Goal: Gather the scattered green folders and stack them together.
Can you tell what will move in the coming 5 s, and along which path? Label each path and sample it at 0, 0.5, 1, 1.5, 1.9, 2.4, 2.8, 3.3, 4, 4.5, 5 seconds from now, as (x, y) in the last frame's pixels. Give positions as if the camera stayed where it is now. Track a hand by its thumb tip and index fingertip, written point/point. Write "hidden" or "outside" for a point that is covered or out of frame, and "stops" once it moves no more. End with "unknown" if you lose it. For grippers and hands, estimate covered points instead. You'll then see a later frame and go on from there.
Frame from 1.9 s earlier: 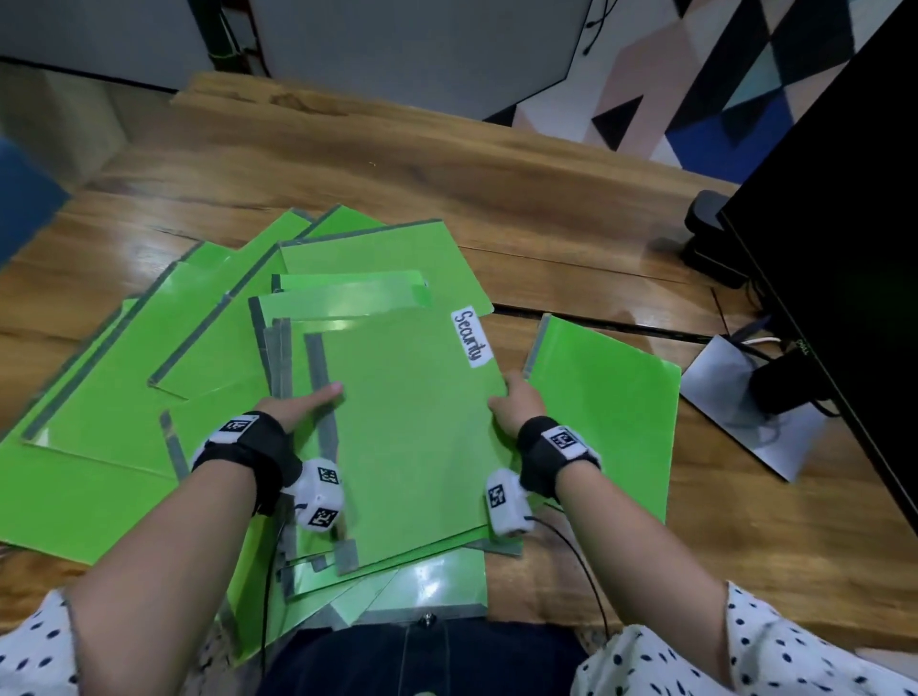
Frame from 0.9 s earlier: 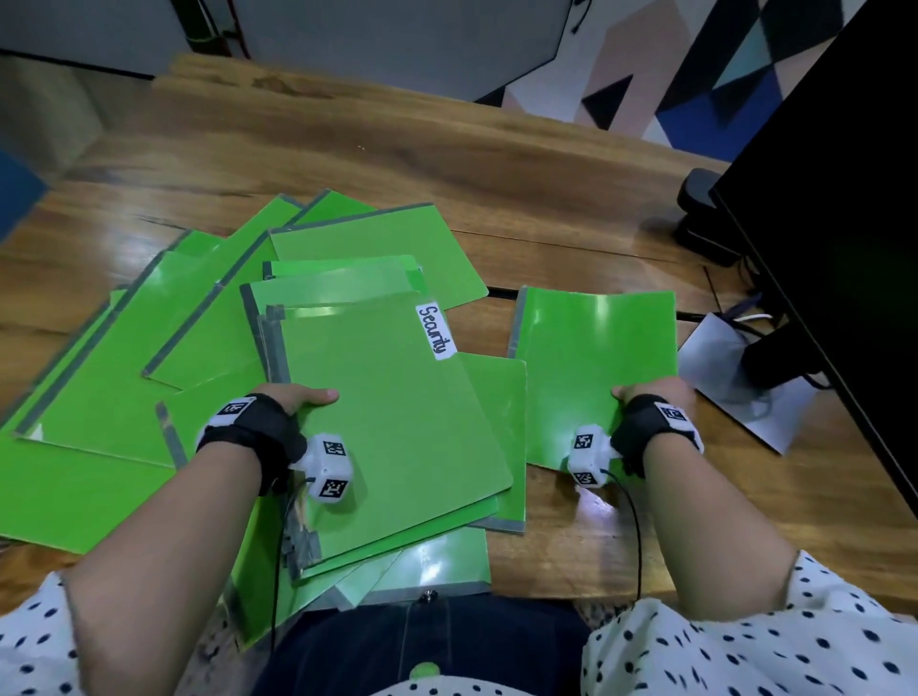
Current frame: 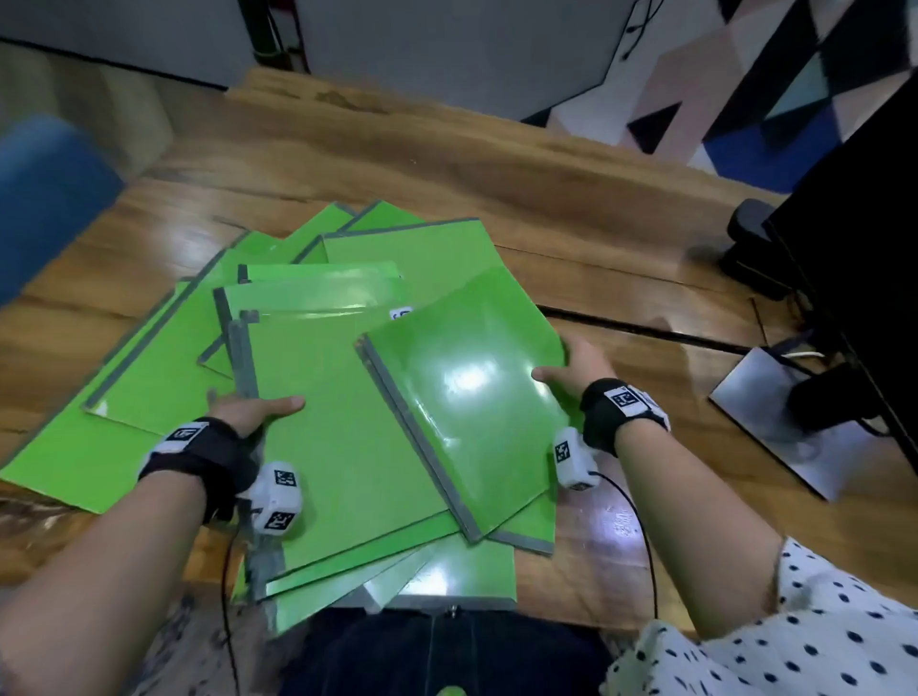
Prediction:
stack of green folders: (333, 438) (317, 443) (326, 444) (400, 442) (348, 452) (405, 442) (413, 442) (472, 365) (539, 385) (548, 395) (566, 406)
glossy green folder: (470, 397) (446, 455) (476, 441) (604, 266) (477, 401) (423, 442) (419, 442) (477, 393) (541, 405) (552, 409) (574, 417)
green folder labelled ADMIN: (528, 525) (528, 525) (525, 449) (522, 337) (373, 388) (483, 339) (496, 364) (611, 317) hidden hidden hidden
green folder with grey spine: (274, 398) (274, 398) (274, 398) (274, 398) (274, 398) (274, 398) (274, 398) (274, 398) (274, 398) (351, 460) (370, 402)
left hand: (310, 403)/(240, 413) (310, 410)/(251, 420) (317, 414)/(267, 422) (353, 416)/(305, 419) (338, 355)/(312, 391) (372, 371)/(330, 398) (377, 379)/(319, 399) (438, 339)/(375, 319) (420, 339)/(384, 356) (299, 425)/(206, 409) (330, 319)/(305, 274)
right hand: (531, 377)/(545, 346) (497, 417)/(526, 379) (520, 387)/(548, 369) (638, 224)/(680, 182) (526, 382)/(541, 386) (483, 413)/(502, 406) (478, 400)/(495, 425) (534, 340)/(541, 345) (587, 330)/(603, 330) (584, 335)/(606, 345) (596, 345)/(615, 360)

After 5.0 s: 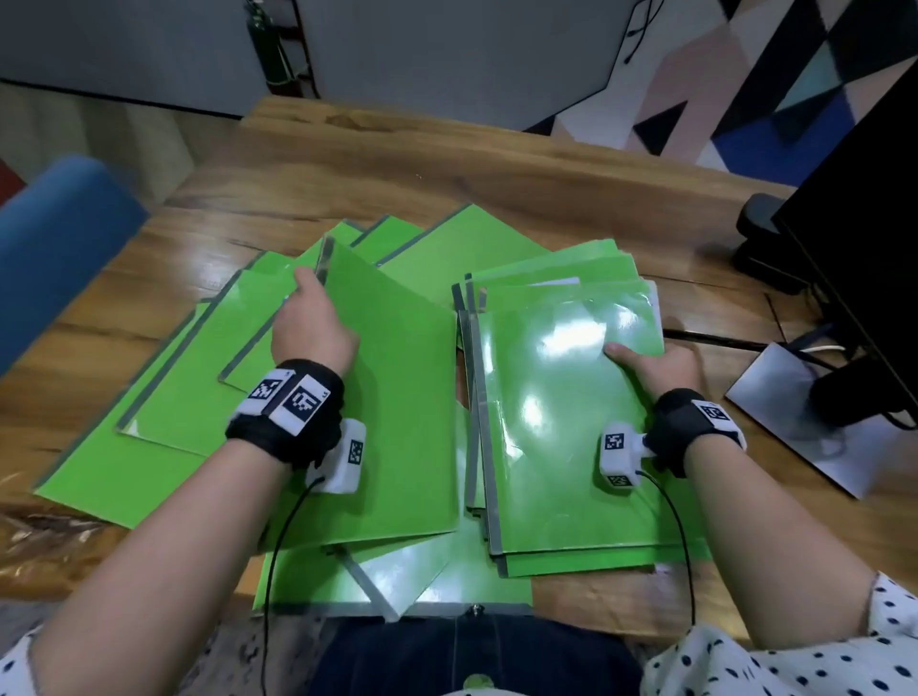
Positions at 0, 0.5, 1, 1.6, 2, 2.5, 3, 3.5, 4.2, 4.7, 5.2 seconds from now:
stack of green folders: (577, 409) (577, 424) (574, 447) (546, 447) (524, 453) (566, 482) (552, 494) (512, 449) (523, 438) stops
glossy green folder: (585, 420) (579, 431) (576, 448) (553, 449) (527, 453) (566, 489) (551, 500) hidden hidden hidden hidden
green folder with grey spine: (376, 409) (433, 331) (440, 349) (435, 319) (427, 221) (428, 454) (468, 370) (506, 416) (523, 428) stops
light green folder with grey spine: (452, 255) (452, 255) (452, 255) (485, 209) (556, 191) (531, 339) (553, 393) (596, 383) hidden hidden hidden
green folder with grey spine: (332, 320) (332, 320) (332, 320) (332, 320) (332, 320) (332, 320) (332, 320) (332, 320) (332, 320) (362, 366) (355, 369)
left hand: (340, 333)/(315, 290) (431, 265)/(403, 236) (440, 293)/(405, 290) (432, 257)/(402, 234) (448, 203)/(454, 179) (418, 374)/(395, 369) (450, 297)/(417, 282) (426, 403)/(409, 382) (406, 411)/(374, 374) (374, 402)/(356, 372) (291, 373)/(266, 357)
right hand: (603, 347)/(624, 361) (607, 358)/(635, 386) (606, 376)/(640, 395) (592, 390)/(621, 417) (595, 399)/(610, 430) (634, 373)/(590, 415) (618, 376)/(612, 407) (608, 376)/(607, 406) (565, 406)/(600, 425) stops

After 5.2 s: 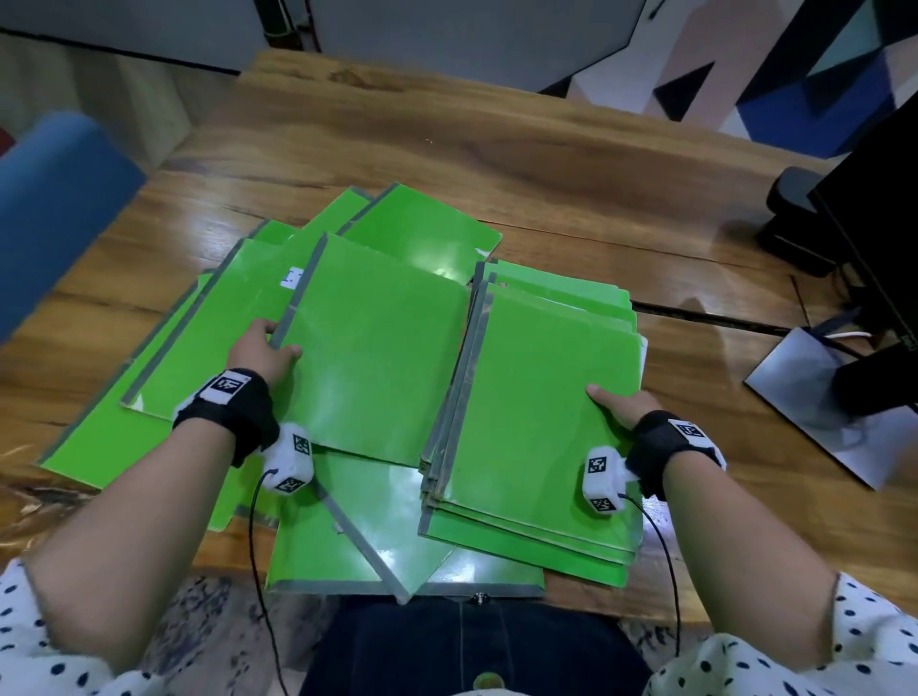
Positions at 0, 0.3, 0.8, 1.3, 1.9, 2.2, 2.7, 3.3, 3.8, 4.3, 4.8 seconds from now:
stack of green folders: (539, 419) (540, 420) (545, 423) (547, 434) (533, 454) (542, 467) (533, 425) (539, 418) (542, 419) (541, 417) (547, 409)
green folder with grey spine: (542, 413) (543, 413) (553, 418) (551, 427) (530, 461) hidden hidden hidden hidden hidden hidden
green folder with grey spine: (370, 352) (340, 269) (401, 384) (456, 306) (551, 161) (517, 338) (553, 388) (549, 393) (548, 398) (549, 392) (544, 379)
green folder labelled HR: (376, 502) (376, 502) (413, 553) (383, 304) (543, 357) (567, 460) (570, 514) hidden hidden hidden hidden
green folder labelled I.T: (215, 327) (215, 327) (215, 327) (215, 327) (215, 327) (215, 327) (215, 327) (258, 341) (352, 380) (375, 336) (386, 299)
bright green folder with grey spine: (423, 237) (423, 237) (423, 237) (423, 237) (423, 237) (423, 237) (423, 237) (423, 237) (423, 237) (423, 237) (444, 230)
light green folder with grey spine: hidden hidden hidden hidden hidden hidden (377, 364) (377, 364) (235, 331) (229, 298) (229, 298)
left hand: (298, 350)/(273, 333) (281, 283)/(271, 290) (348, 418)/(321, 427) (377, 314)/(353, 289) (448, 156)/(437, 151) (413, 339)/(393, 334) (446, 388)/(431, 360) (361, 385)/(305, 356) (338, 382)/(312, 362) (311, 327)/(281, 316) (341, 274)/(308, 273)
right hand: (587, 389)/(621, 408) (585, 388)/(621, 407) (587, 389)/(619, 407) (583, 391)/(618, 409) (636, 357)/(614, 388) (645, 353)/(624, 389) (616, 362)/(617, 388) (586, 387)/(622, 404) (589, 387)/(623, 404) (584, 386)/(614, 408) (591, 373)/(617, 392)

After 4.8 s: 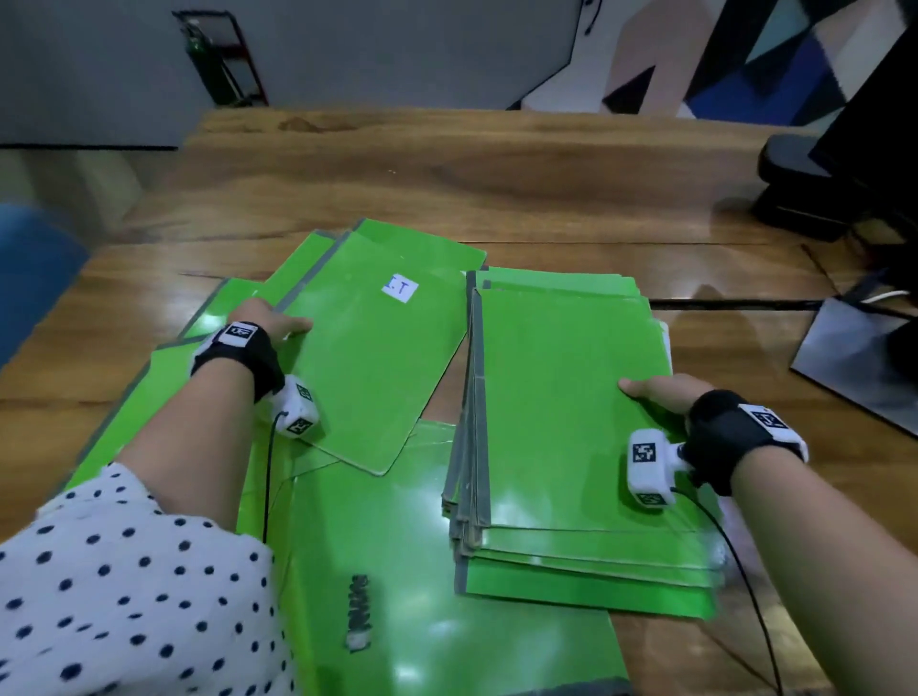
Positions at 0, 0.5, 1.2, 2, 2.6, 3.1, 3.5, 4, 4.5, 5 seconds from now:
stack of green folders: (574, 438) (566, 435) (557, 442) (619, 440) (578, 448) (567, 444) (560, 437) stops
green folder with grey spine: (577, 409) (571, 407) (569, 415) (621, 396) hidden hidden hidden hidden hidden hidden
green folder labelled I.T: (366, 344) (358, 290) (424, 128) (672, 503) (701, 358) (780, 406) (604, 422) (584, 430) (572, 429) (557, 416)
bright green folder with grey spine: (423, 247) (395, 117) (414, 436) outside (674, 575) hidden hidden hidden hidden hidden
light green folder with grey spine: (172, 366) (172, 366) (172, 366) (172, 366) (172, 366) (172, 366) (264, 398) (294, 418) (305, 421) (345, 418)
left hand: (314, 324)/(277, 330) (308, 285)/(272, 262) (318, 170)/(262, 142) (417, 454)/(380, 439) (438, 402)/(404, 389) (466, 427)/(442, 390) (436, 400)/(392, 386) (407, 466)/(389, 431) (352, 460)/(332, 446) (329, 393)/(309, 334)
right hand: (617, 388)/(649, 404) (628, 387)/(668, 404) (652, 370)/(654, 406) (675, 351)/(660, 392) (647, 376)/(651, 401) (640, 376)/(649, 405) (616, 396)/(655, 412) (614, 401)/(653, 419) stops

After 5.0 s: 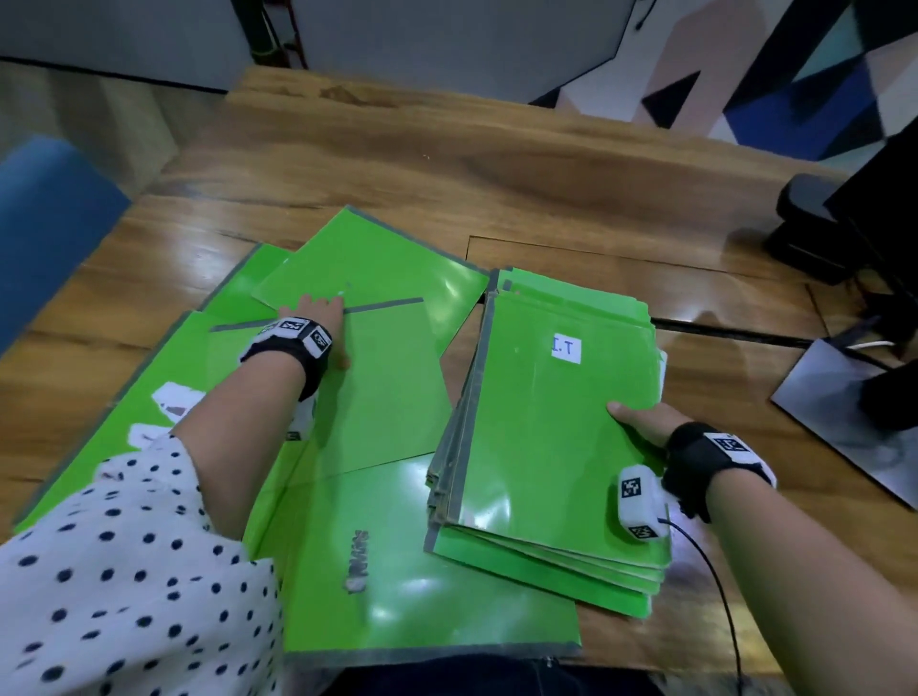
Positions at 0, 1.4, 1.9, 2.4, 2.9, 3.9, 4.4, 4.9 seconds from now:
stack of green folders: (552, 433) (564, 440) (549, 443) (527, 445) (531, 467) (530, 435) stops
green folder labelled I.T: (556, 423) (570, 433) (555, 429) (531, 438) (539, 467) hidden hidden hidden
light green folder with grey spine: (359, 390) (424, 324) (438, 262) (569, 191) (507, 218) (579, 432) (565, 412) (558, 428)
bright green folder with grey spine: (380, 270) (358, 224) (329, 101) (387, 266) (442, 420) (548, 552) hidden hidden
left hand: (347, 365)/(334, 308) (405, 295)/(424, 253) (423, 216)/(446, 197) (482, 146)/(472, 116) (427, 145)/(394, 122) (454, 373)/(399, 356) (438, 390)/(408, 385) (358, 465)/(286, 445)
right hand: (601, 406)/(632, 428) (606, 394)/(629, 416) (605, 413)/(638, 431) (609, 381)/(618, 407) (622, 373)/(618, 402) (621, 384)/(620, 406) (576, 419)/(608, 431) (581, 420)/(619, 427)

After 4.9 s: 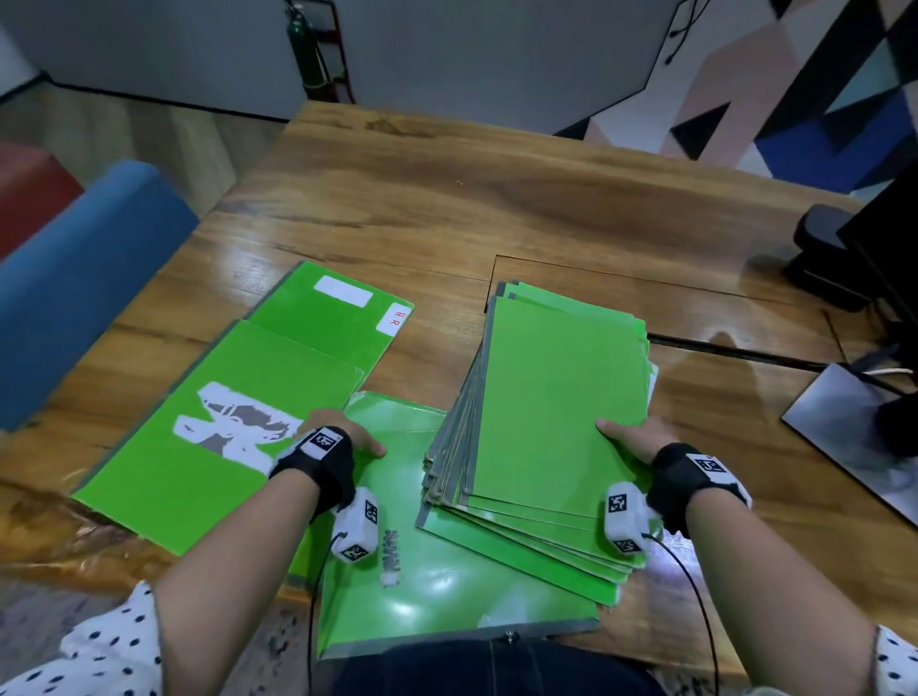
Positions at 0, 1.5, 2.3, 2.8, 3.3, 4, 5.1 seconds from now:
green folders with scribbled label: (416, 552) (381, 470) (375, 453) (376, 455) (431, 302) (488, 430) (548, 419)
left hand: (388, 454)/(324, 434) (350, 461)/(288, 461) (296, 409)/(266, 433) (339, 454)/(316, 461) (404, 261)/(387, 239) (456, 359)/(407, 340) (384, 422)/(318, 410)
right hand: (593, 426)/(630, 437) (590, 428)/(624, 438) (591, 428)/(624, 440) (597, 430)/(631, 439) (598, 432)/(624, 444) (625, 395)/(628, 425) (598, 411)/(643, 423)

